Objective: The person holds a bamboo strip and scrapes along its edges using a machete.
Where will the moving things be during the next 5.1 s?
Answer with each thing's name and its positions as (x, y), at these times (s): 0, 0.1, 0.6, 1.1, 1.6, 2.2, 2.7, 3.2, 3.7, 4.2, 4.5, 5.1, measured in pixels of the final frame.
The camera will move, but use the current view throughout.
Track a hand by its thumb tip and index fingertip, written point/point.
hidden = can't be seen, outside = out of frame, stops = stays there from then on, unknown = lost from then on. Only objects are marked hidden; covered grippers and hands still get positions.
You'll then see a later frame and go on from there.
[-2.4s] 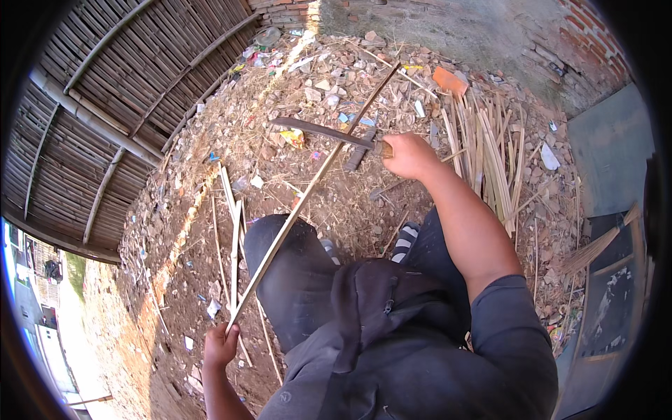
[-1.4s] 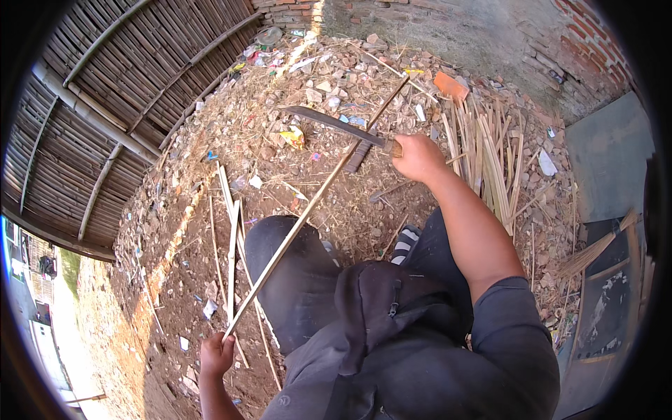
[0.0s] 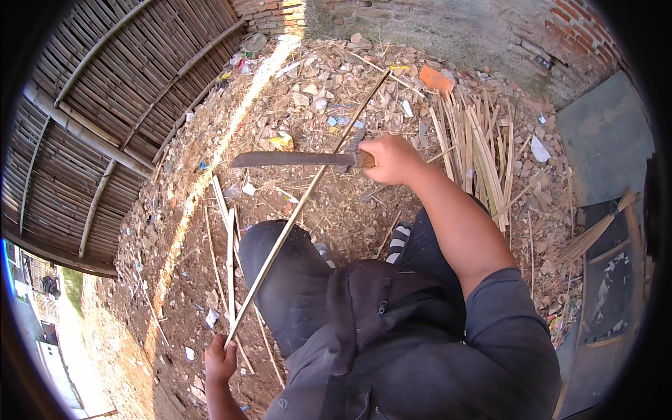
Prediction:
long bamboo strip: (301, 204) (301, 205) (297, 206) (301, 207) (291, 210) (298, 214) (289, 207) (290, 205) (279, 229) (289, 226) (289, 218) (287, 218)
machete with wooden handle: (309, 159) (300, 192) (298, 197) (340, 140) (332, 139) (339, 125) (336, 124) (315, 166) (314, 178) (310, 161) (303, 184) (293, 183)
left hand: (232, 339)/(228, 347) (233, 340)/(229, 348) (237, 339)/(233, 347) (233, 337)/(227, 345) (229, 335)/(224, 344) (228, 344)/(223, 351) (229, 344)/(225, 352) (227, 337)/(226, 343) (237, 316)/(226, 316) (250, 313)/(239, 324) (254, 306)/(245, 318) (257, 308)/(247, 320)
right hand: (367, 164)/(368, 155) (361, 180)/(363, 171) (363, 184)/(362, 178) (381, 169)/(378, 164) (382, 159)/(379, 153) (381, 157)/(383, 151) (382, 155)/(382, 149) (371, 176)/(366, 168) (374, 183)/(372, 176) (365, 179)/(366, 172) (361, 189)/(358, 183) (352, 190)/(350, 182)

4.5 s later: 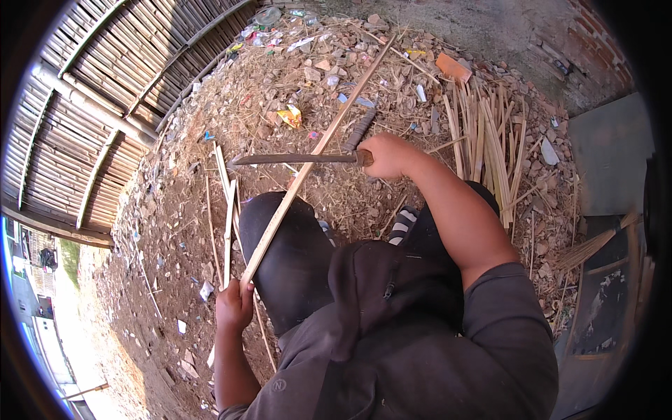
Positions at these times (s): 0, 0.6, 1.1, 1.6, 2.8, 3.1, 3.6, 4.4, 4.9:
long bamboo strip: (291, 193) (289, 193) (286, 191) (293, 200) (288, 198) (285, 208) (286, 204) stops
machete with wooden handle: (309, 159) (299, 157) (294, 172) (292, 187) (311, 139) (345, 100) (351, 84) (360, 75) (343, 95)
left hand: (250, 282)/(240, 294) (252, 285)/(242, 297) (253, 284)/(245, 297) (254, 289)/(244, 301) (255, 287)/(243, 297) (250, 290)/(238, 300) (247, 293)/(237, 301) (243, 299)/(233, 299) (241, 295)/(237, 301)
right hand: (368, 168)/(366, 162) (359, 169)/(357, 160) (356, 171)/(353, 159) (356, 176)/(355, 166) (372, 159)/(370, 154) (386, 137)/(385, 131) (386, 137)/(389, 127) (391, 125)/(395, 116) (388, 141)/(389, 133)

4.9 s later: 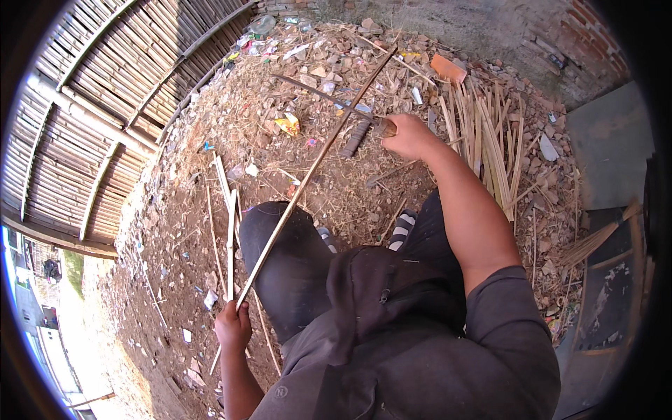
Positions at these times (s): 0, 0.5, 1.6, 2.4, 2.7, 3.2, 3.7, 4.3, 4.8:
long bamboo strip: (289, 210) (284, 216) (272, 226) (277, 225) (275, 221) (276, 219) (277, 221) (277, 221) (266, 220)
machete with wooden handle: (338, 102) (329, 120) (333, 122) (338, 111) (320, 131) (320, 146) (321, 154) (377, 86) (366, 91)
left hand: (244, 303)/(240, 309) (237, 307)/(234, 312) (223, 311)/(218, 318) (225, 315)/(219, 326) (224, 319)/(220, 327) stops
right hand: (385, 146)/(385, 137) (386, 149)/(385, 139) (386, 146)/(386, 138) (385, 148)/(385, 139) (381, 151)/(379, 141) (387, 150)/(388, 142) (388, 147)/(384, 140) (408, 129)/(407, 121) (405, 132)/(408, 125)

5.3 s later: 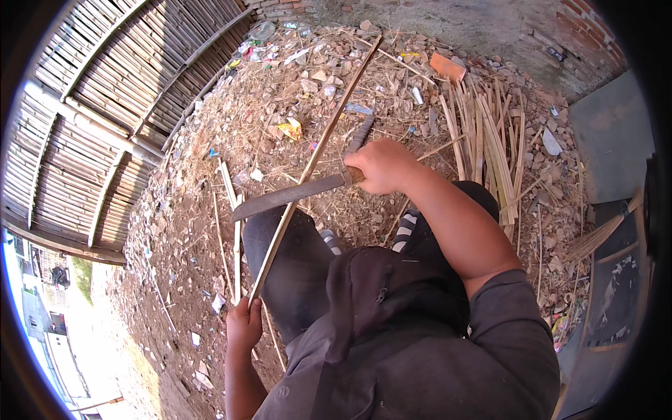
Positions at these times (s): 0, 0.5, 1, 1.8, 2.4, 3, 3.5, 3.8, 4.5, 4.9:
machete with wooden handle: (302, 190) (298, 190) (309, 159) (295, 204) (297, 174) (289, 207) (294, 197) (344, 104) (292, 207) (296, 181)
left hand: (257, 301)/(253, 310) (261, 295)/(257, 305) (261, 289)/(254, 299) (261, 290)/(256, 299) (261, 286)/(256, 296) stops
right hand: (364, 178)/(363, 169) (362, 186)/(355, 178) (364, 175)/(361, 167) (359, 188)/(354, 178) (353, 184)/(353, 172) (352, 194)/(350, 185) (356, 185)/(352, 176) (379, 146)/(377, 140) (359, 188)/(351, 178) (361, 182)/(357, 171)

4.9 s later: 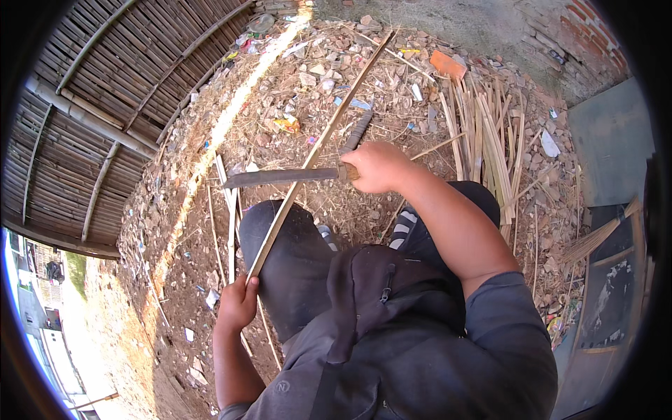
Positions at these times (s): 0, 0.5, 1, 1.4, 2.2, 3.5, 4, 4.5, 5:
long bamboo strip: (295, 188) (297, 189) (302, 200) stops
machete with wooden handle: (296, 175) (297, 195) (317, 144) (306, 172) (311, 150) (323, 135) (322, 135) (322, 145) (322, 133)
left hand: (255, 279)/(249, 290) (253, 284)/(246, 295) (250, 290)/(242, 301) (241, 296)/(237, 305) (261, 290)/(257, 304) (260, 284)/(258, 298) (261, 284)/(257, 296) (259, 288)/(252, 299) (256, 293)/(252, 304)
right hand: (362, 178)/(359, 167) (366, 175)/(360, 165) (375, 167)/(368, 159) (374, 164)/(371, 157) (369, 171)/(363, 165) (373, 164)/(366, 155) (373, 164)/(368, 154) (380, 163)/(376, 154) (383, 154)/(378, 144)

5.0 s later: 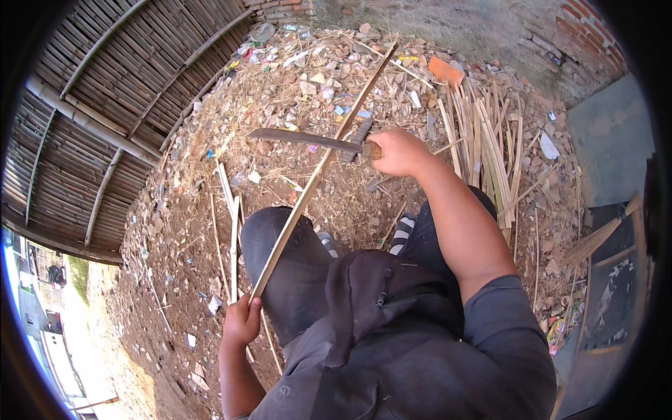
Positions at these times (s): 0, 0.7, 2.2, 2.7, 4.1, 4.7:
long bamboo strip: (301, 205) (302, 212) (330, 190) (343, 149) (308, 173) (317, 189)
machete with wooden handle: (320, 141) (328, 135) (363, 92) (382, 57) (311, 180) (300, 177)
left hand: (257, 298)/(253, 308) (246, 310)/(242, 316) (279, 280)/(268, 280) (257, 332)/(244, 329) (263, 273)/(264, 298) (278, 287)/(279, 305)
right hand: (380, 161)/(376, 151) (387, 158)/(384, 148) (372, 156)/(360, 148) (378, 113)/(368, 105) (368, 181)/(365, 168) (355, 187)/(351, 178)

